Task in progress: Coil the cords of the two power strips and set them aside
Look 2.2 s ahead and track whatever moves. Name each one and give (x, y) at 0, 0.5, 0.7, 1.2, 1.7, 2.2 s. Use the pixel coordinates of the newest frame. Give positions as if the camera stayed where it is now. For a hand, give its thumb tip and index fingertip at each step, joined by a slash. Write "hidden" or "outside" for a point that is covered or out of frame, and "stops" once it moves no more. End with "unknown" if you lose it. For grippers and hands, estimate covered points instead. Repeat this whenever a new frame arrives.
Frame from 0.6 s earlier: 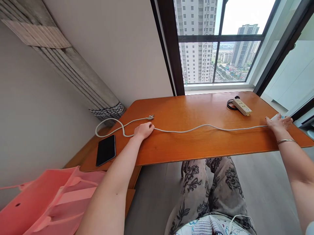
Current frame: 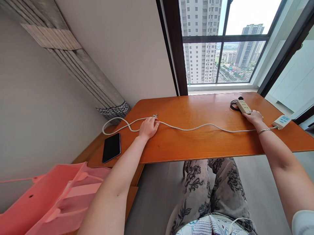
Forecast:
cream power strip with black cord: (244, 108) (221, 96) (212, 93) (232, 64) (262, 95) (286, 101)
left hand: (158, 121)/(158, 120) (186, 119)/(184, 113) (201, 118)/(194, 108) (190, 99)/(200, 109) (152, 87)/(155, 89) (183, 117)/(183, 121)
right hand: (243, 113)/(250, 113) (230, 103)/(228, 105) (224, 102)/(220, 101) (253, 91)/(241, 96) (276, 103)/(274, 99) (303, 109)/(304, 107)

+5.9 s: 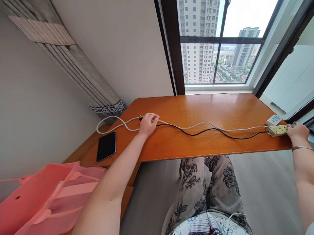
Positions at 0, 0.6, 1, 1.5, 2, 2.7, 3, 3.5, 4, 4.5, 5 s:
white power strip with white cord: (274, 120) (274, 120) (274, 120) (274, 120) (273, 121) (269, 121) (264, 121) (243, 127) (240, 124) (225, 125) (213, 122)
cream power strip with black cord: (280, 130) (286, 130) (286, 130) (286, 130) (287, 131) (289, 132) (281, 133) (249, 134) (247, 133) (235, 135) (220, 139)
left hand: (157, 117)/(159, 118) (174, 129)/(177, 129) (170, 129)/(172, 128) (184, 132)/(189, 128) (186, 134)/(187, 132) (184, 122)/(182, 125) (187, 119)/(184, 120) (175, 116)/(173, 116) (188, 119)/(185, 121) (219, 131)/(210, 115) (206, 121)/(207, 123)
right hand: (286, 125)/(292, 124) (248, 137)/(251, 139) (249, 134)/(252, 135) (213, 133)/(211, 122) (202, 129)/(201, 129) (205, 125)/(207, 127) (209, 98)/(214, 105) (230, 39)/(224, 64) (232, 5)/(220, 39) outside/(199, 15) outside

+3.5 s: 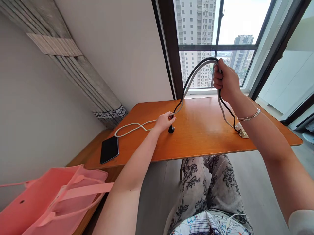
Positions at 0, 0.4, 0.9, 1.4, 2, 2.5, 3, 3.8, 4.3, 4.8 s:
white power strip with white cord: (239, 127) (236, 124) (222, 125) (211, 123) (193, 126) (195, 131) (193, 126) (186, 120) (193, 120) (198, 126)
cream power strip with black cord: (244, 133) (242, 132) (232, 135) (218, 139) (204, 142) (191, 151) (174, 156) (183, 146) (197, 144) (197, 160)
left hand: (175, 119)/(173, 119) (187, 121)/(185, 123) (217, 131)/(208, 117) (204, 122)/(205, 124) (192, 122)/(193, 126) (192, 121)/(189, 128) (169, 108)/(168, 122) (173, 108)/(173, 120) (189, 108)/(187, 117) (212, 129)/(209, 132)
right hand: (220, 51)/(217, 71) (220, 25)/(213, 51) outside/(194, 33) outside/(219, 13) (249, 41)/(251, 49) (252, 64)/(251, 71) (228, 112)/(230, 113) (236, 115)/(234, 126) (213, 142)/(225, 144) (177, 124)/(196, 131)

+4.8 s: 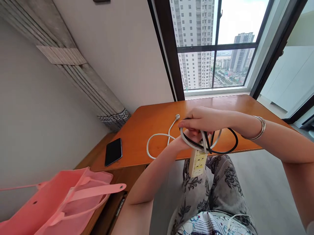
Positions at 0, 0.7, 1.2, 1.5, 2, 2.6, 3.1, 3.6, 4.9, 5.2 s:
white power strip with white cord: (198, 127) (206, 137) (204, 138) (200, 136) hidden hidden (205, 144) (209, 143) (210, 139) (207, 135)
cream power strip with black cord: (198, 161) (197, 158) (193, 159) (191, 158) (189, 152) (195, 152) (188, 161) (196, 160) (200, 154) (197, 151)
left hand: (211, 130)/(208, 133) (193, 124)/(207, 131) (200, 135)/(203, 134) (197, 132)/(199, 132) (197, 133)/(195, 132) (199, 131)/(199, 125) (197, 129)/(196, 126) (198, 125)/(194, 109) (215, 131)/(211, 115) (210, 123)/(204, 107)
right hand: (174, 127)/(194, 133) (200, 99)/(204, 109) (204, 111)/(201, 109) (204, 135)/(199, 114) (208, 127)/(204, 125) (209, 130)/(206, 114) (210, 132)/(204, 119) (205, 129)/(205, 132) (206, 112)/(207, 108) (206, 110)/(202, 110)

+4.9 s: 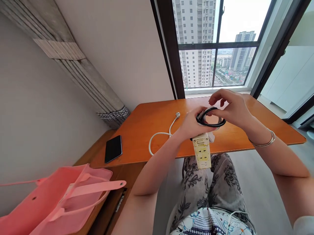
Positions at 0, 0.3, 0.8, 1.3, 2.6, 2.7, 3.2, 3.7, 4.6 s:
white power strip with white cord: (211, 136) (209, 132) (219, 130) (220, 125) (215, 133) (216, 129) (215, 123) (217, 123) (221, 122)
cream power strip with black cord: (202, 151) (198, 148) (204, 142) (209, 141) (205, 150) (208, 145) (209, 133) (195, 129) (207, 134)
left hand: (217, 129)/(213, 112) (211, 121)/(205, 105) (215, 122)/(212, 109) (180, 107)/(180, 107) (197, 109)/(194, 106) (186, 116)/(181, 114) (197, 118)/(200, 110) (222, 134)/(226, 133) (197, 137)/(203, 132)
right hand: (208, 109)/(209, 106) (208, 108)/(204, 107) (208, 111)/(203, 111) (218, 91)/(216, 91) (210, 97)/(211, 101) (214, 94)/(214, 99) (214, 93)/(218, 96) (209, 94)/(214, 96) (216, 92)/(218, 93)

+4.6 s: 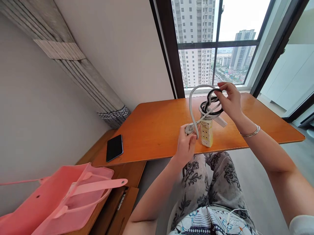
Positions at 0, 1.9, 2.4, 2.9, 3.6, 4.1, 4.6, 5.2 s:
white power strip with white cord: (220, 121) (208, 128) (210, 132) (193, 132) hidden hidden hidden hidden
cream power strip with black cord: (207, 133) (195, 137) (194, 140) (184, 133) (155, 123) (143, 123) stops
left hand: (196, 136)/(202, 131) (194, 141)/(199, 135) (191, 139)/(205, 128) (180, 136)/(188, 131) (156, 126)/(155, 119) (143, 126)/(140, 119) (147, 123)/(139, 119) (150, 128)/(134, 119)
right hand: (215, 92)/(217, 92) (208, 88)/(212, 93) (207, 92)/(212, 95) (206, 101)/(210, 102) (199, 121)/(199, 120) (201, 123)/(201, 123) stops

